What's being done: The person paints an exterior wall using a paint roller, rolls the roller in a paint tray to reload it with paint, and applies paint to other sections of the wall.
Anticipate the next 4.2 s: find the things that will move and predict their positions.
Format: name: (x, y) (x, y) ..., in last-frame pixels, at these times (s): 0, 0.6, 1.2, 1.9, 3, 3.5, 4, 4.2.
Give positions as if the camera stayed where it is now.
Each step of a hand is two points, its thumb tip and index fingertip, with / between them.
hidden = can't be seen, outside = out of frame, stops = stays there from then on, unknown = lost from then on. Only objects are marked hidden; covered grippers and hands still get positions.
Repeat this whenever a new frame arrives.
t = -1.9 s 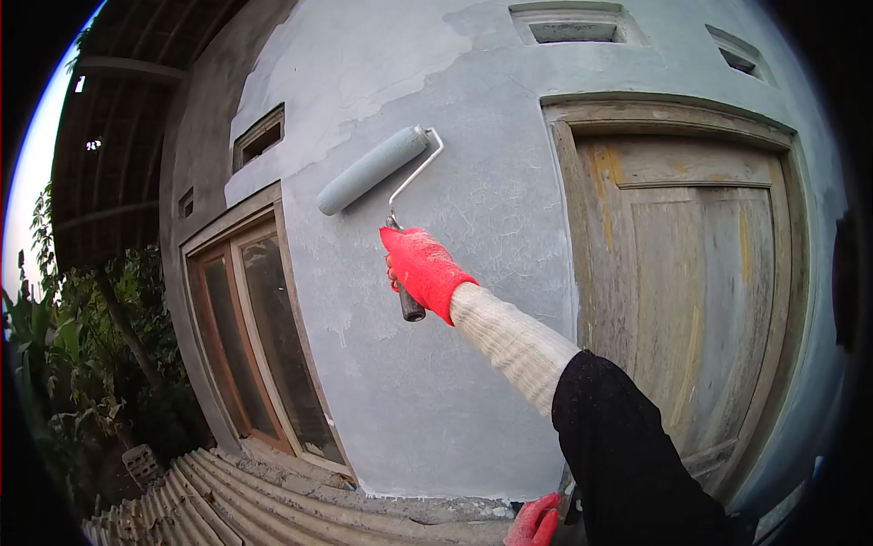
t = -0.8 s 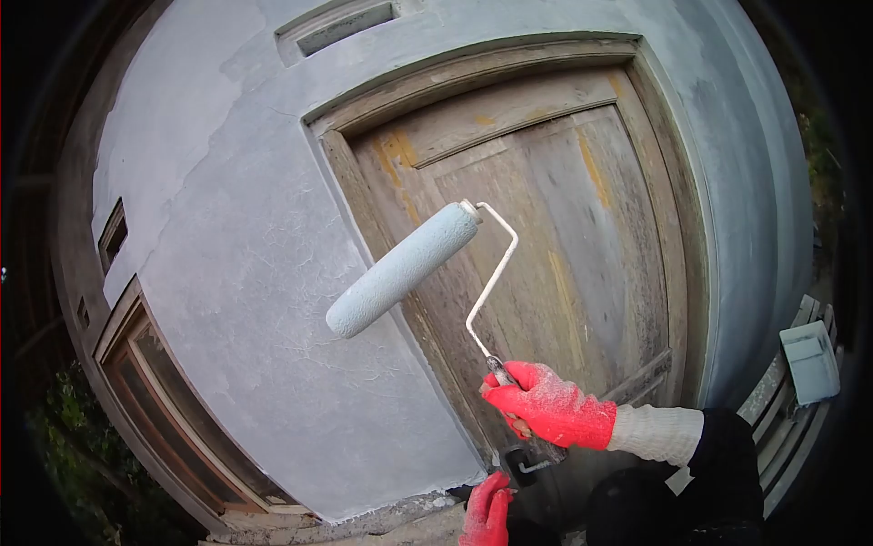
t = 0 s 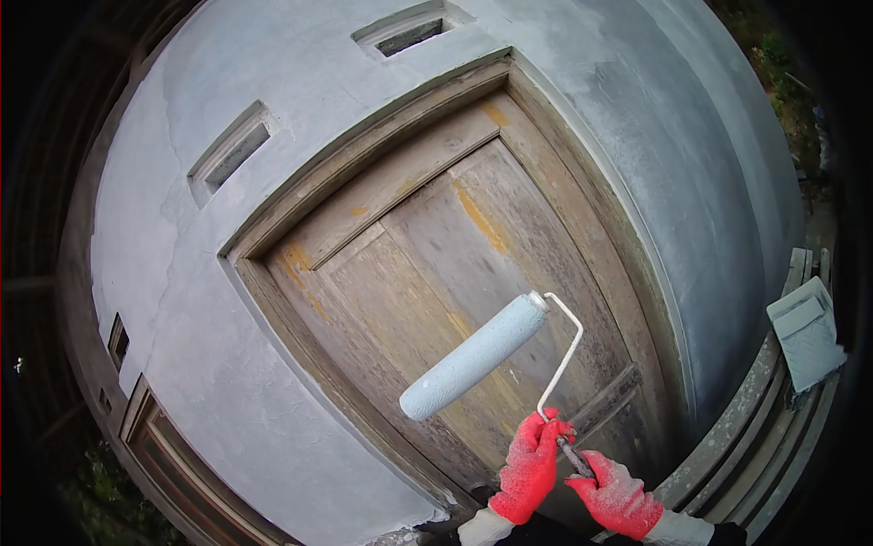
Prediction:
paint roller with pale blue sleeve: (477, 356) (428, 348) (279, 403) (367, 416) (395, 496) (416, 513) (357, 467) (301, 428)
left hand: (552, 424)/(552, 411) (492, 433)/(492, 413) (402, 497)/(393, 478) (457, 467)/(464, 469) (447, 545)/outside outside (384, 531)/(395, 530) (330, 506)/(340, 501)
right hand: (565, 487)/(576, 461) (516, 457)/(515, 436) (397, 496)/(389, 469) (464, 493)/(451, 471) outside outside outside/(397, 544) (341, 513)/(346, 515)

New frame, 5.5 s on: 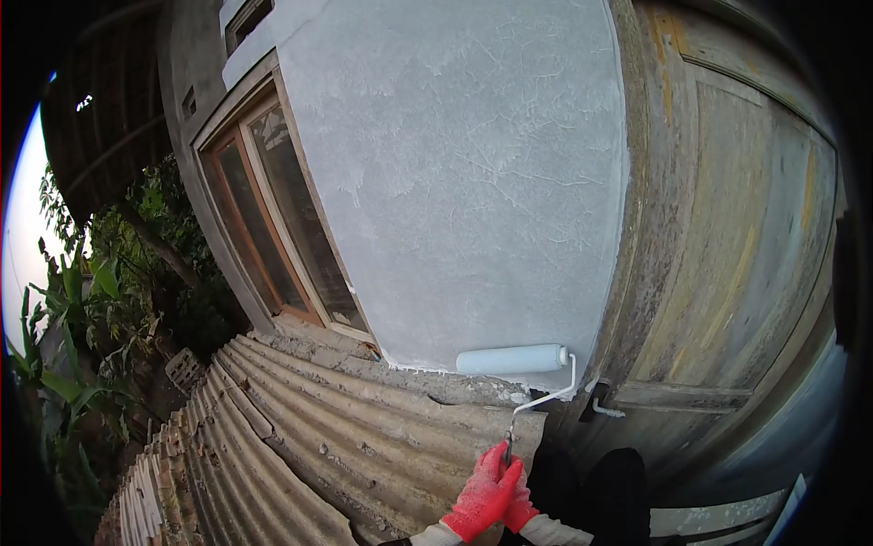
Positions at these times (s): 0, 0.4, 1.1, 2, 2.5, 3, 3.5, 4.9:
paint roller with pale blue sleeve: (514, 359) (501, 307) outside (460, 345) (461, 233) outside (435, 317) (388, 43)
left hand: (518, 465)/(501, 444) (497, 437)/(477, 413) (471, 436)/(442, 395) (456, 469)/(439, 450) (443, 456)/(417, 430) (431, 460)/(408, 429) (421, 479)/(392, 449) (387, 440)/(360, 407)
right hand: (492, 472)/(488, 463) (469, 430)/(468, 426) outside (447, 448)/(449, 447) (431, 361)/(435, 364) outside/(385, 10) (425, 427)/(428, 428) (380, 245)/(384, 250)

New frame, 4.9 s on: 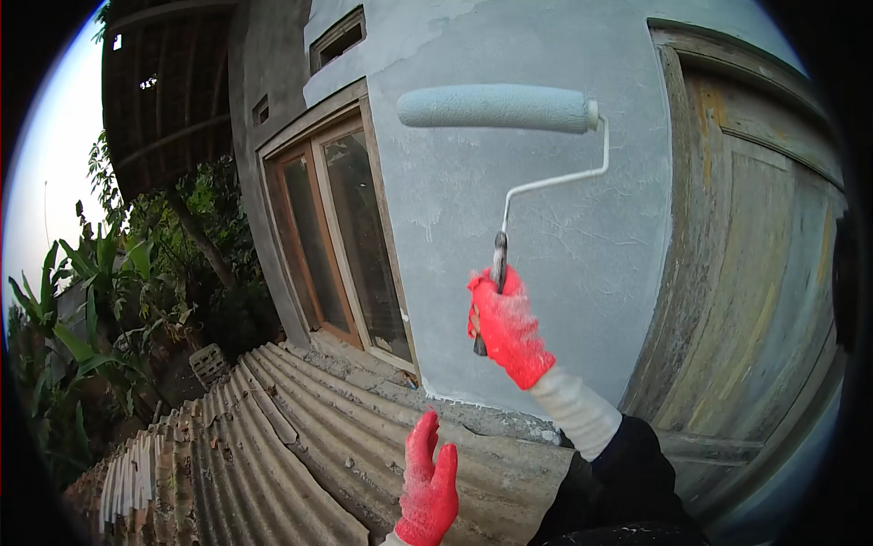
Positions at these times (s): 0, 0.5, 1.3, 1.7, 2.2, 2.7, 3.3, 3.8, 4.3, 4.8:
paint roller with pale blue sleeve: (499, 108) (467, 357) (473, 361) (438, 251) (451, 36) (454, 364) (413, 227) (440, 25) (417, 341) (406, 341)
left hand: (453, 446)/(429, 416) (483, 446)/(476, 453) (450, 455)/(442, 445) (433, 449)/(413, 429) (458, 465)/(441, 446) (446, 480)/(423, 464) (416, 491)/(394, 470) (423, 473)/(401, 452) (477, 446)/(472, 437) (455, 432)/(459, 435)
right hand: (474, 278)/(475, 282) (458, 468)/(456, 452) (435, 439)/(434, 439) (406, 344)/(407, 352) (434, 148)/(443, 163) (434, 442)/(437, 448) (379, 312)/(380, 321) (419, 131)/(429, 144) (459, 462)/(456, 452) (453, 477)/(454, 459)

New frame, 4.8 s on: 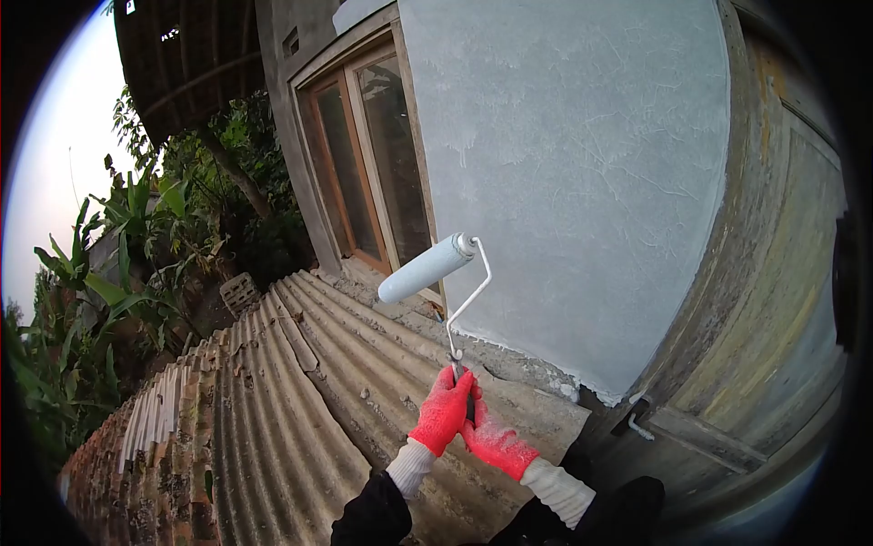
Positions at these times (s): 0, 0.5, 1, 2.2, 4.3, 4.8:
paint roller with pale blue sleeve: (428, 269) (444, 296) (461, 321) (441, 237) hidden (648, 236)
left hand: (469, 374)/(473, 377) (450, 367)/(451, 378) (435, 369)/(427, 380) (415, 296)/(415, 312) unknown
right hand: (460, 422)/(465, 402) (501, 443)/(494, 431) (577, 459)/(569, 450) (568, 449)/(563, 441) unknown

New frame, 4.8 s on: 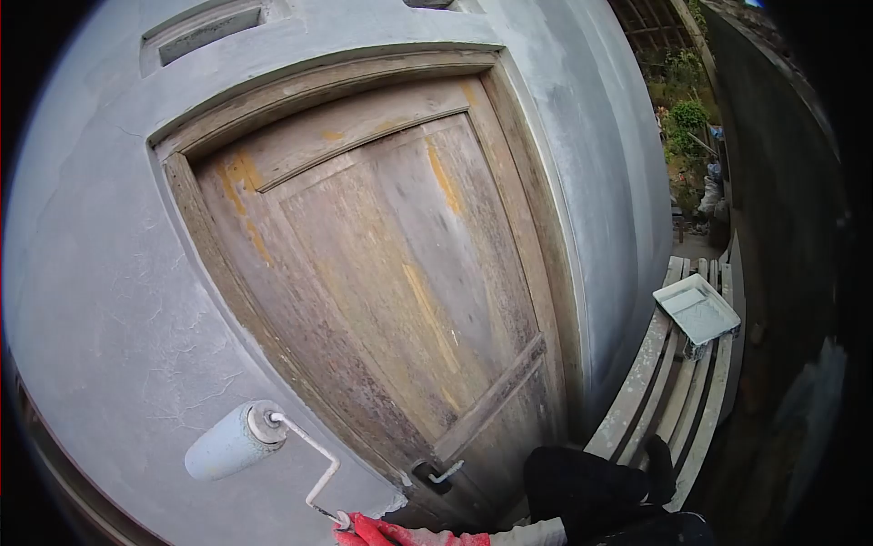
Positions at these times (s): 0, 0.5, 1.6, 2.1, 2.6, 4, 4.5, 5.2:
paint roller with pale blue sleeve: (239, 440) (350, 463) (372, 488) (217, 380) (59, 138) (337, 523) (217, 455) (57, 269)
left hand: (357, 516)/(377, 517) (451, 523)/(445, 528) (450, 529)/(447, 539) (304, 476)/(310, 478) (231, 497)/(210, 474) outside outside/(281, 535) outside
right hand: outside/(376, 531) outside/(450, 542) outside/(435, 544) (323, 507)/(325, 498) (97, 199)/(105, 223) outside outside (123, 447)/(142, 456)

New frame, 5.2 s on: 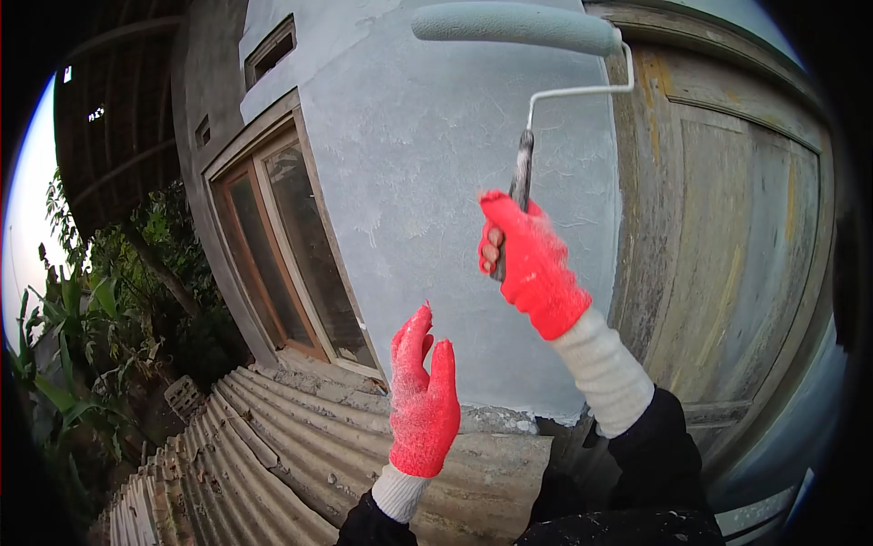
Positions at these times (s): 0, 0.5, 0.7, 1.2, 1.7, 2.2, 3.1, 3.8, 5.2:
paint roller with pale blue sleeve: (518, 26) (484, 374) (472, 386) (466, 350) (423, 74) (389, 60) (450, 361) (454, 394) (400, 2)
left hand: (442, 345)/(425, 309) (432, 433)/(424, 398) (434, 437)/(427, 406) (455, 434)/(448, 409) (440, 424)/(424, 394) (446, 416)/(426, 387) (468, 448)/(462, 452) (444, 459)/(435, 467) (396, 65)/(385, 87)
right hand: (487, 200)/(496, 220) (450, 481)/(456, 487) (439, 477)/(442, 482) (431, 445)/(432, 447) (406, 202)/(417, 214) (417, 242)/(431, 251) (454, 484)/(443, 468) (488, 488)/(475, 481) (576, 453)/(563, 450)

